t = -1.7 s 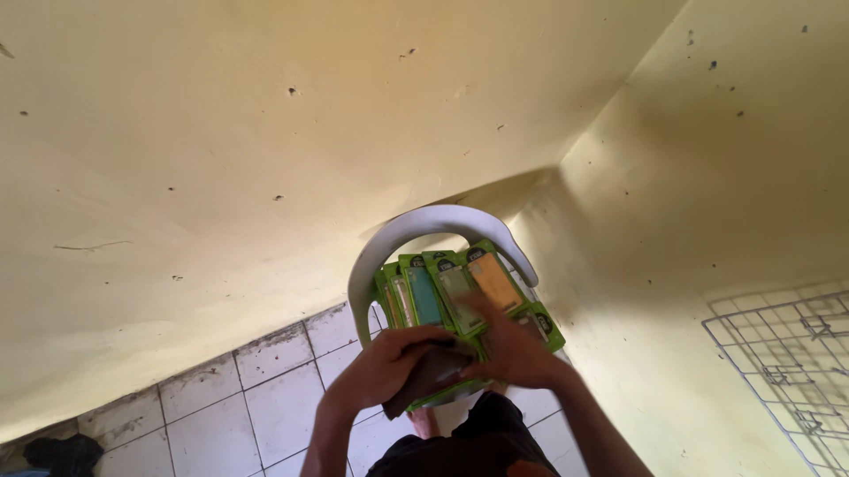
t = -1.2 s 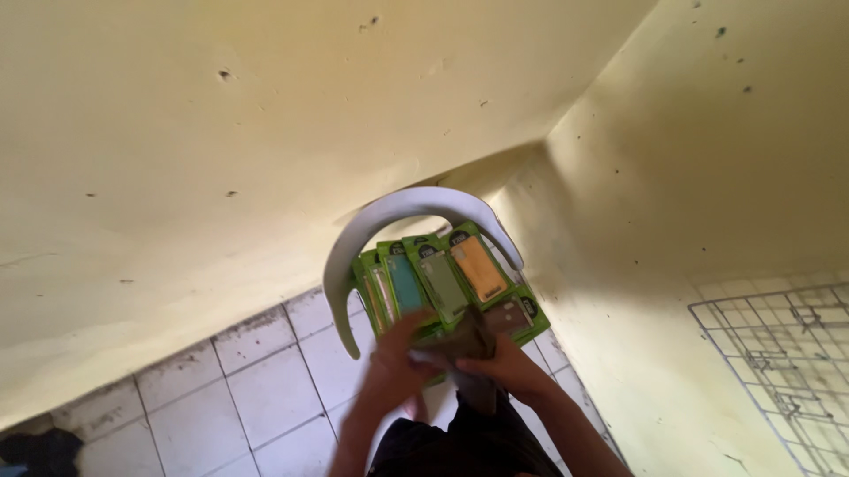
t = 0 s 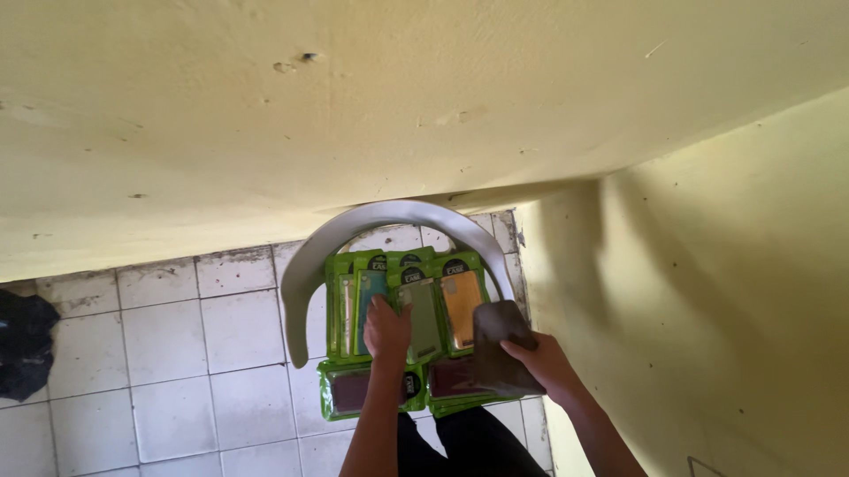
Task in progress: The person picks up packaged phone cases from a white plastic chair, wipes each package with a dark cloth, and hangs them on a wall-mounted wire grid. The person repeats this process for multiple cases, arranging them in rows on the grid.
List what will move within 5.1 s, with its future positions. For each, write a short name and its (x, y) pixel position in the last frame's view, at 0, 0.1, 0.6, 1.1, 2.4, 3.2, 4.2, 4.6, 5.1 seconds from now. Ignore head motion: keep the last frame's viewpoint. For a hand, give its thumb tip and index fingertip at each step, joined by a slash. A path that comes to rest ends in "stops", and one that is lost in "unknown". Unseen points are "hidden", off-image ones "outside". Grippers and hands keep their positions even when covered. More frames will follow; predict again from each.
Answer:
dark brown cloth: (504, 347) (513, 350) (495, 370) (337, 472) outside (275, 448) outside outside (511, 211)
packaged pale green phone case: (419, 317) (420, 317) (410, 305) (313, 454) (108, 383) (192, 476) (196, 471) (301, 367) (387, 353)
left hand: (408, 307)/(383, 303) (408, 309)/(385, 303) (407, 305)/(393, 297) (292, 383)/(338, 366) (39, 318)/(140, 275) (214, 409)/(262, 373) (188, 396)/(248, 358) (265, 334)/(320, 318) (378, 342)/(374, 319)
right hand: (504, 345)/(506, 344) (515, 347)/(515, 347) (504, 360)/(496, 357) (395, 436)/(389, 396) (288, 450)/(317, 400) (331, 412)/(334, 389) (187, 442)/(191, 381) outside/(261, 437) (503, 234)/(502, 218)

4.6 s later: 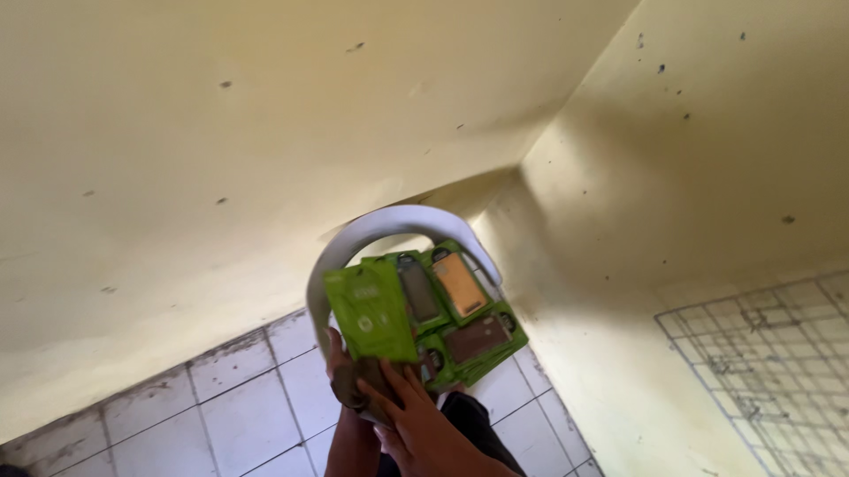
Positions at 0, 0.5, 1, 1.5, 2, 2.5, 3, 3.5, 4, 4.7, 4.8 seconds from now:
dark brown cloth: (369, 386) (484, 177) (458, 199) stops
packaged pale green phone case: (373, 325) (422, 350) (412, 330) (432, 324) (583, 363) outside outside outside outside hidden hidden
left hand: (330, 331)/(369, 306) (416, 339)/(405, 328) (411, 329)/(372, 317) (430, 319)/(410, 308) (564, 358)/(561, 292) outside unknown
right hand: (376, 424)/(360, 385) (484, 211)/(479, 199) (469, 247)/(450, 234) (471, 260)/(464, 248) (627, 368)/(648, 342) outside unknown

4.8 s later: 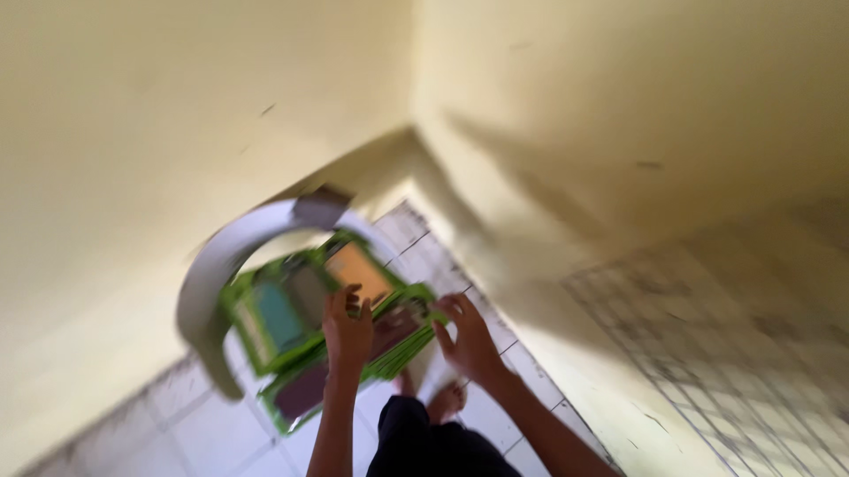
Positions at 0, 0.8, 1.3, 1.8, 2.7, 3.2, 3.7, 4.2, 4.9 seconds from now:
dark brown cloth: (321, 207) (294, 200) (308, 180) (388, 268) (67, 349) (334, 314) (4, 287) (119, 398) (113, 247)
packaged black phone case: (308, 290) (308, 290) (300, 290) (293, 312) (271, 367) (92, 343) (147, 367) (200, 330) (144, 370)
left hand: (368, 301)/(360, 287) (336, 303)/(298, 297) (321, 319)/(291, 300) (320, 326)/(296, 316) (261, 331)/(301, 301) (104, 305)/(175, 260) (155, 280)/(236, 245) (175, 274)/(237, 246) (159, 286)/(231, 253)
right hand: (432, 322)/(429, 302) (334, 217)/(333, 187) (355, 198)/(350, 183) (426, 275)/(425, 270) (244, 400)/(194, 314) (378, 298)/(382, 290) (195, 321)/(111, 229) (273, 434)/(200, 376) (272, 295)/(181, 244)

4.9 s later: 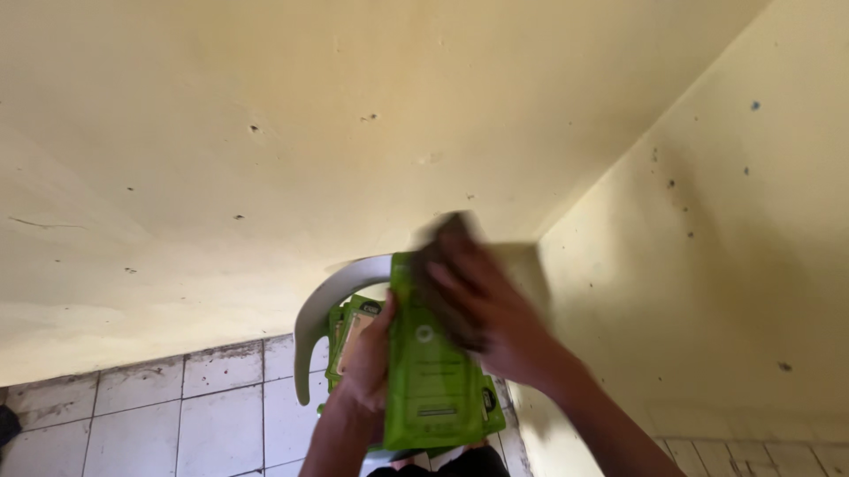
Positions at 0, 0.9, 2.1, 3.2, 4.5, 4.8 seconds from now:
dark brown cloth: (448, 276) (437, 332) (406, 344) (406, 344) (406, 344) (441, 404)
packaged black phone case: (432, 355) (345, 403) (475, 444) hidden hidden hidden
packaged pink phone case: (356, 339) (356, 339) (356, 339) (356, 339) (356, 339) (370, 421)
left hand: (388, 291)/(437, 290) (304, 373)/(339, 363) (445, 450)/(440, 380) unknown
right hand: (459, 333)/(439, 278) (438, 350)/(444, 339) (512, 460)/(505, 443) unknown

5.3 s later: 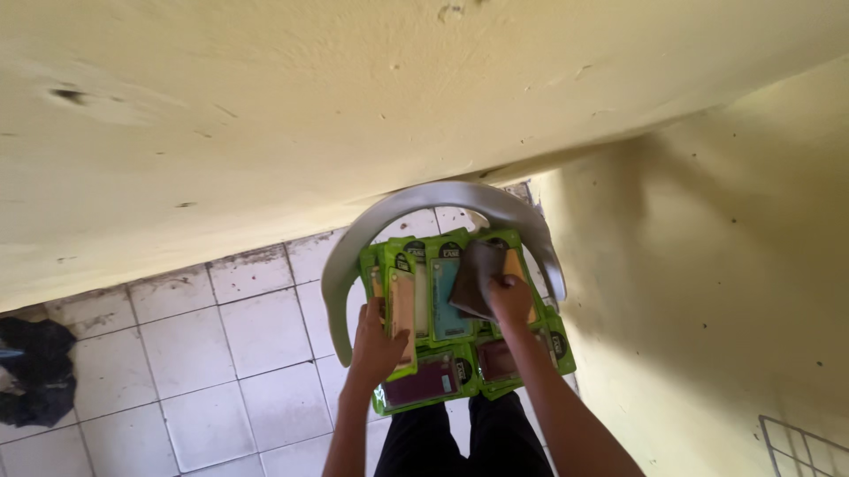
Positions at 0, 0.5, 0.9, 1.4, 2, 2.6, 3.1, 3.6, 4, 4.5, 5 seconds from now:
dark brown cloth: (478, 280) (521, 342) (549, 409) (755, 374) (593, 295) (542, 387) (495, 301) hidden hidden hidden hidden
packaged pink phone case: (401, 314) (503, 366) (575, 383) (727, 446) (588, 441) (476, 325) (396, 366) (531, 367) outside hidden hidden
left hand: (405, 333)/(383, 299) (447, 318)/(465, 301) (452, 293)/(512, 273) (605, 342)/(600, 284) (497, 325)/(540, 304) (410, 319)/(424, 267) (378, 358)/(379, 352) (503, 349)/(501, 329) outside unknown
right hand: (487, 282)/(495, 284) (485, 333)/(528, 283) (482, 413)/(476, 340) (668, 350)/(617, 321) (539, 309)/(552, 237) (510, 356)/(501, 332) (495, 294)/(500, 295) (568, 314)/(560, 302) outside unknown

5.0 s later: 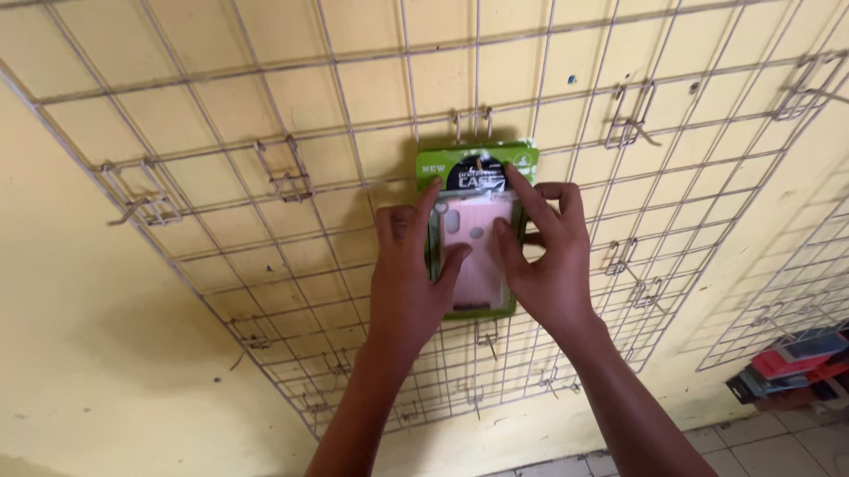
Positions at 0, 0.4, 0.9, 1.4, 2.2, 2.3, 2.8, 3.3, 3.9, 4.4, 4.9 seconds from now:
packaged pink phone case: (475, 238) (484, 255) hidden hidden hidden hidden hidden hidden hidden hidden hidden
left hand: (466, 253)/(432, 183) (461, 301)/(422, 230) outside outside outside outside outside outside outside outside outside
right hand: (500, 230)/(508, 170) (519, 288)/(530, 241) outside outside outside outside outside outside outside outside outside

